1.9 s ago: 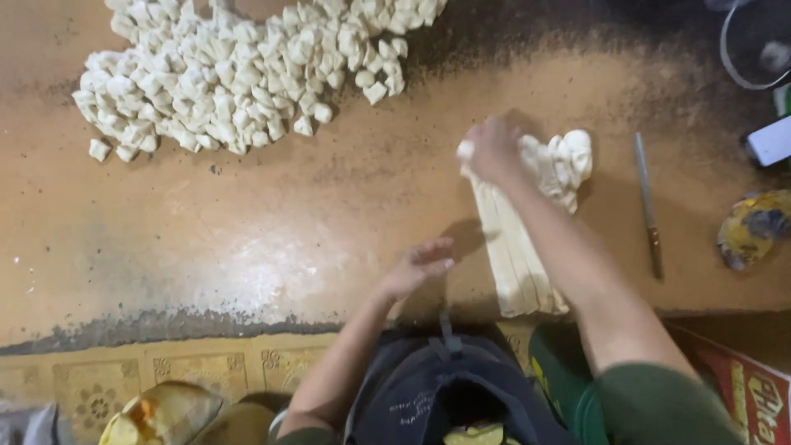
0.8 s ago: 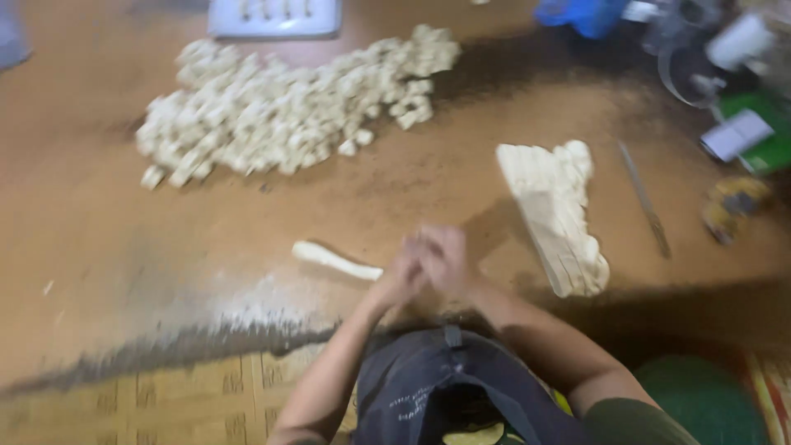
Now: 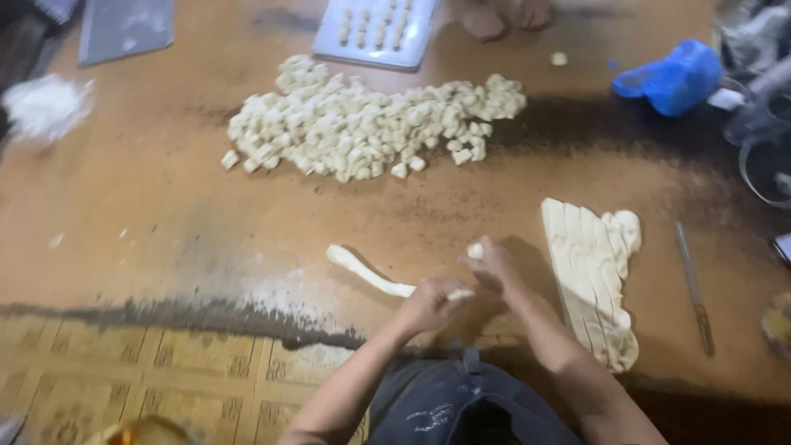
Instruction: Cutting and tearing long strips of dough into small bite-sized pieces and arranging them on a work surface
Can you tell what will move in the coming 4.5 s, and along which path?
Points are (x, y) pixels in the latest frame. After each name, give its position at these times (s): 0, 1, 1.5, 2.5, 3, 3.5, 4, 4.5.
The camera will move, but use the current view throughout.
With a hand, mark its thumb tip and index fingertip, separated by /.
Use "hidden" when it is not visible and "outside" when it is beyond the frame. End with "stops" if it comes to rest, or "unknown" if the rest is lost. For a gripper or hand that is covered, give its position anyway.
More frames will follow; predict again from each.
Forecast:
long dough strip: (393, 288) (389, 289) (377, 282) (366, 275) (370, 275) (364, 268) (361, 258) (404, 278)
left hand: (468, 296)/(469, 298) (453, 274)/(452, 268) (435, 267)/(447, 232) (425, 283)/(422, 252) (427, 286)/(433, 284) (419, 267)/(420, 271) (402, 256)/(405, 249) (447, 293)/(459, 287)
right hand: (462, 260)/(477, 251) (436, 267)/(447, 259) (433, 267)/(432, 258) (423, 273)/(440, 234) (428, 251)/(446, 247) (409, 246)/(418, 246) (395, 253)/(390, 247) (475, 233)/(475, 243)

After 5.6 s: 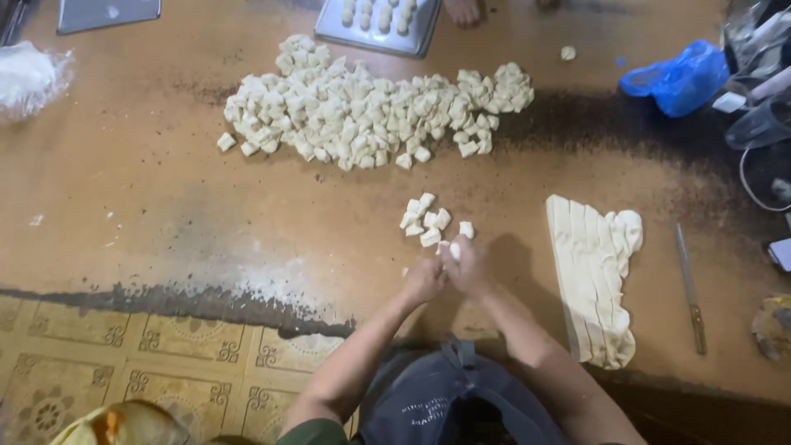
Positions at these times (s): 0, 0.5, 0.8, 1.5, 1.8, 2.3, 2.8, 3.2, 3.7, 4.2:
long dough strip: (438, 262) (435, 251) (440, 270) (439, 262) (440, 258) (441, 256) (446, 247) hidden hidden hidden
handful of small dough pieces: (430, 221) (430, 221) (430, 221) (430, 221) (430, 221) (430, 221) (430, 221) (430, 221) (439, 206) (518, 33)
left hand: (450, 271)/(444, 274) (431, 256)/(437, 238) (447, 277)/(449, 269) (458, 282)/(457, 280) (437, 263)/(445, 257) (435, 256)/(444, 232) (437, 265)/(442, 220) (460, 277)/(464, 277) (433, 218)/(424, 194) (429, 213)/(414, 197)
right hand: (442, 247)/(452, 250) (430, 250)/(428, 244) (452, 248)/(469, 236) (447, 261)/(468, 224) (440, 257)/(441, 247) (436, 259)/(438, 257) (442, 256)/(453, 236) (455, 245)/(461, 249) (445, 244)/(469, 209) (680, 134)/(656, 156)

